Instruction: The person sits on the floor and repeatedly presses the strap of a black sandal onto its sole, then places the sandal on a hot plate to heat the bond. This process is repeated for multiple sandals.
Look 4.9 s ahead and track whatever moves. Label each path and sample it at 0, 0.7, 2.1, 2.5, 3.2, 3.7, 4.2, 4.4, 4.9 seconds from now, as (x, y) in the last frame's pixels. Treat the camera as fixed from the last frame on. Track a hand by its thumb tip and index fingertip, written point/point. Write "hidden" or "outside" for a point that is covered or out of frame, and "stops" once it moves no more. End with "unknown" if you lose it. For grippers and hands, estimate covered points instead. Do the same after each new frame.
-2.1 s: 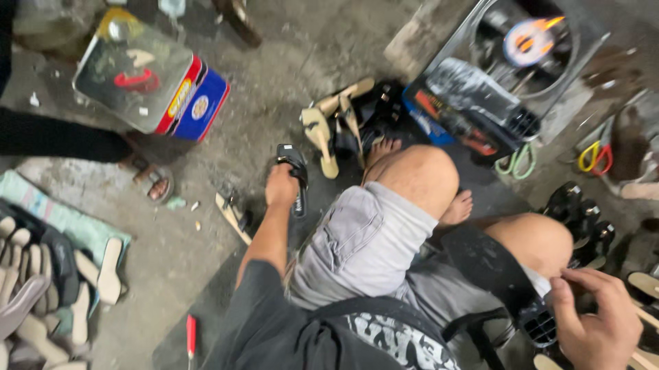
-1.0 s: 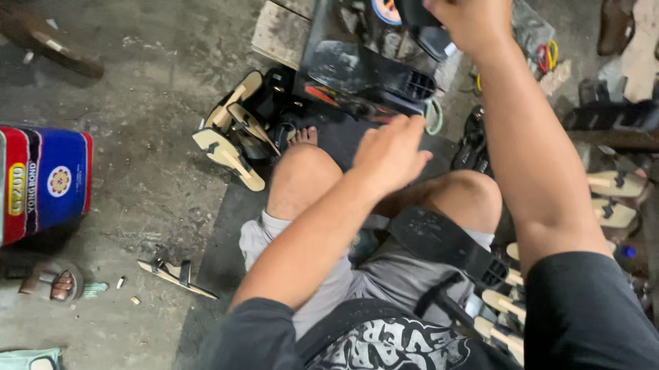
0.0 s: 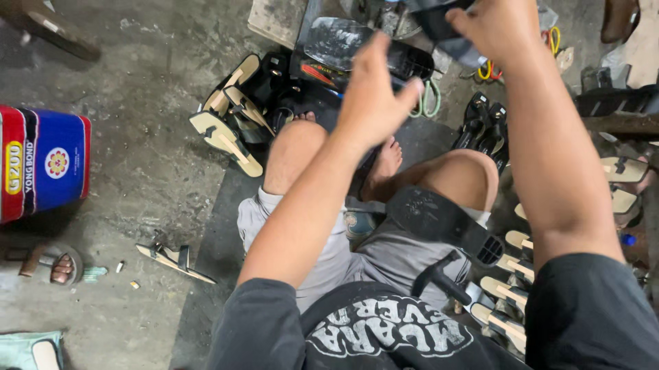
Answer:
black strapped sandal: (443, 26) (406, 266) (412, 295) (409, 289) (455, 254) (435, 257) (444, 263) (436, 279) (442, 271)
black rubber sole: (443, 223) (439, 243) (421, 307) (407, 300) (439, 276) (432, 275) (439, 271) (430, 289) (421, 284)
left hand: (417, 82)/(380, 34) (416, 228)/(418, 194) (417, 308)/(431, 244) (427, 296)/(427, 252) (370, 288)/(362, 237) (416, 288)/(413, 257) (419, 288)/(418, 270) (437, 296)/(443, 269) (431, 278)/(433, 264)
right hand: (455, 28)/(480, 19) (500, 275)/(496, 275) (435, 287)/(438, 262) (424, 298)/(431, 269) (495, 289)/(500, 279) (468, 269)/(478, 260) (484, 264)/(489, 257) (470, 285)/(475, 277) (461, 288)/(473, 273)

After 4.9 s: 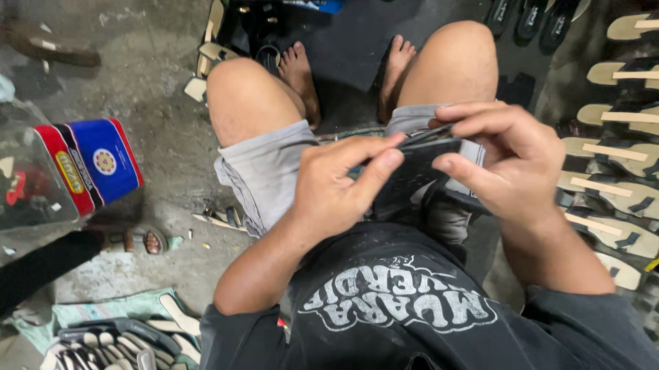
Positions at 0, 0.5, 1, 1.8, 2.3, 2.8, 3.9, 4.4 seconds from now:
black strapped sandal: (412, 146) (406, 145) (379, 157) (391, 146) (429, 136) (425, 132) (451, 171) (418, 143)
black rubber sole: (412, 170) (405, 174) (374, 154) (387, 139) (425, 131) (424, 129) (468, 139) (424, 130)
left hand: (395, 159)/(398, 141) (405, 149)/(401, 133) (299, 108)/(287, 72) (438, 152)/(441, 138) (442, 144)/(433, 141) (427, 137)/(421, 130) (412, 223)/(404, 180) (396, 177)/(379, 143)
right hand: (442, 159)/(457, 136) (442, 144)/(448, 128) (448, 178)/(458, 135) (440, 156)/(450, 132) (459, 152)/(460, 129) (471, 145)/(462, 121) (449, 225)/(437, 183) (410, 157)/(408, 134)

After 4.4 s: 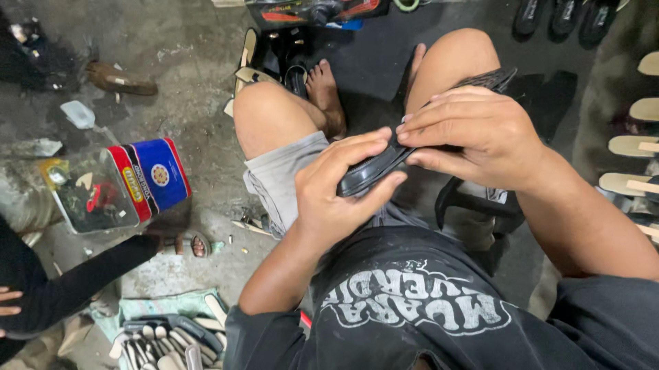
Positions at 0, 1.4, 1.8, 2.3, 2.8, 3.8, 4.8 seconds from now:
black strapped sandal: (417, 144) (475, 147) (484, 126) (366, 107) (368, 150) (366, 129) (392, 179)
black rubber sole: (422, 132) (469, 121) (485, 101) hidden hidden (379, 126) (403, 179)
black-handled hammer: (476, 203) (476, 203) (476, 203) (476, 203) (476, 203) (476, 203) (461, 216)
left hand: (397, 178)/(377, 145) (397, 214)/(385, 178) (400, 176)/(382, 144) (374, 127)/(371, 118) (361, 153)/(358, 142) (368, 157)/(322, 88) (398, 226)/(391, 128)
right hand: (413, 159)/(408, 136) (427, 175)/(415, 133) (461, 148)/(438, 116) (396, 141)/(388, 124) (398, 170)/(390, 171) (392, 199)/(395, 160) (428, 227)/(420, 216)

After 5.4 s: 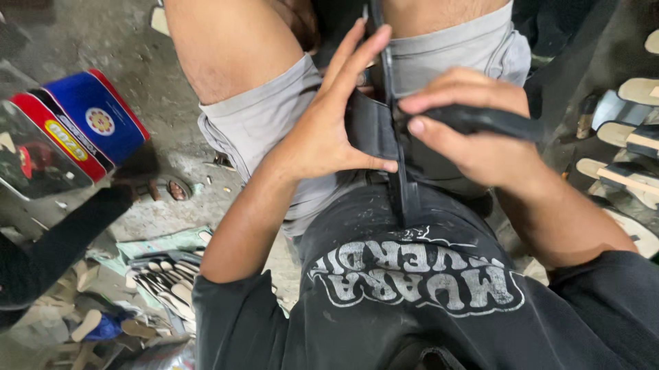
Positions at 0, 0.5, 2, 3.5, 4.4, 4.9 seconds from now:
black strapped sandal: (383, 123) (365, 131) (385, 206) (374, 168) (362, 156) (370, 154)
black rubber sole: (395, 123) (379, 134) (413, 204) (385, 173) (369, 155) (376, 154)
black-handled hammer: (474, 120) (485, 153) (560, 193) (479, 176) (470, 194) (475, 193)
left hand: (395, 179)/(376, 43) (382, 178)/(325, 15) (412, 196)/(407, 139) (391, 202)/(406, 146) (386, 218)/(385, 193) (397, 225)/(401, 146)
right hand: (416, 130)/(411, 111) (423, 171)/(417, 155) (465, 201)/(457, 187) (424, 200)/(414, 192) (425, 216)/(414, 208) (424, 218)/(410, 206)

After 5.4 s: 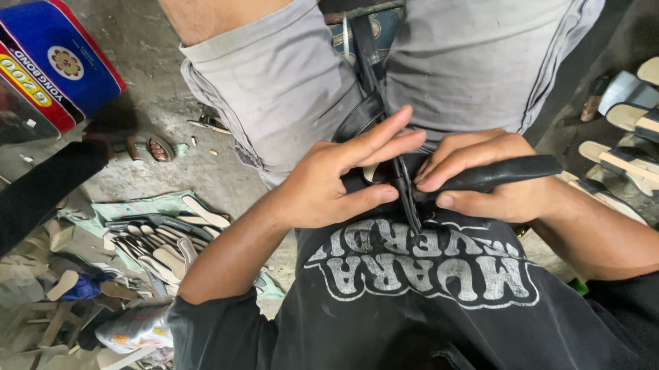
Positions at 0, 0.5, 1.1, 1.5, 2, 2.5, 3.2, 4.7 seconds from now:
black strapped sandal: (379, 128) (384, 118) (378, 125) (391, 121) (408, 123) (429, 128) (458, 157) (523, 152)
black rubber sole: (388, 128) (384, 116) (389, 118) (398, 126) (407, 128) (421, 129) (420, 149) (465, 105)
black-handled hammer: (489, 175) (525, 184) (492, 196) (500, 195) (520, 195) (525, 161) (507, 151) (481, 136)
left hand: (391, 198)/(397, 111) (412, 177)/(434, 124) (392, 202)/(379, 70) (405, 208)/(395, 99) (416, 203)/(423, 98) (388, 164)/(369, 22) (401, 171)/(382, 48) (435, 156)/(504, 10)
right hand: (442, 200)/(426, 188) (452, 213)/(450, 155) (436, 220)/(430, 191) (444, 214)/(441, 201) (455, 216)/(448, 200) (466, 187)/(458, 176) (449, 185)/(442, 174) (491, 155)/(479, 94)

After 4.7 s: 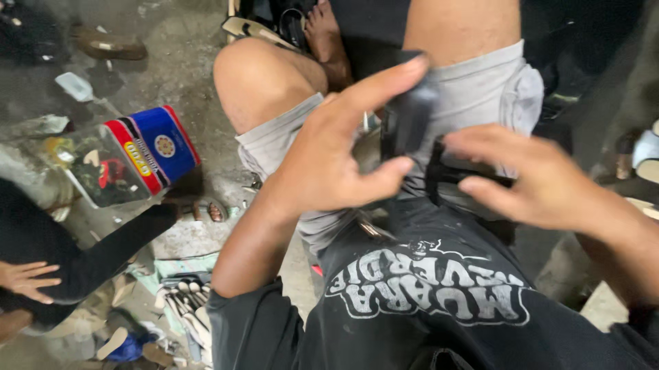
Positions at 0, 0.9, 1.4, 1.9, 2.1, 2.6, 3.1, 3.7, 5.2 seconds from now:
black strapped sandal: (396, 144) hidden hidden (460, 157) outside outside outside outside outside
black-handled hammer: (465, 177) (477, 169) stops
left hand: (402, 177)/(412, 84) (370, 112)/(373, 107) (351, 144)/(357, 103) (374, 86)/(390, 48) outside outside outside outside outside
right hand: (467, 188)/(449, 141) (400, 176)/(383, 147) (417, 159)/(403, 160) (413, 168)/(398, 157) (467, 160)/(454, 132) outside outside outside outside

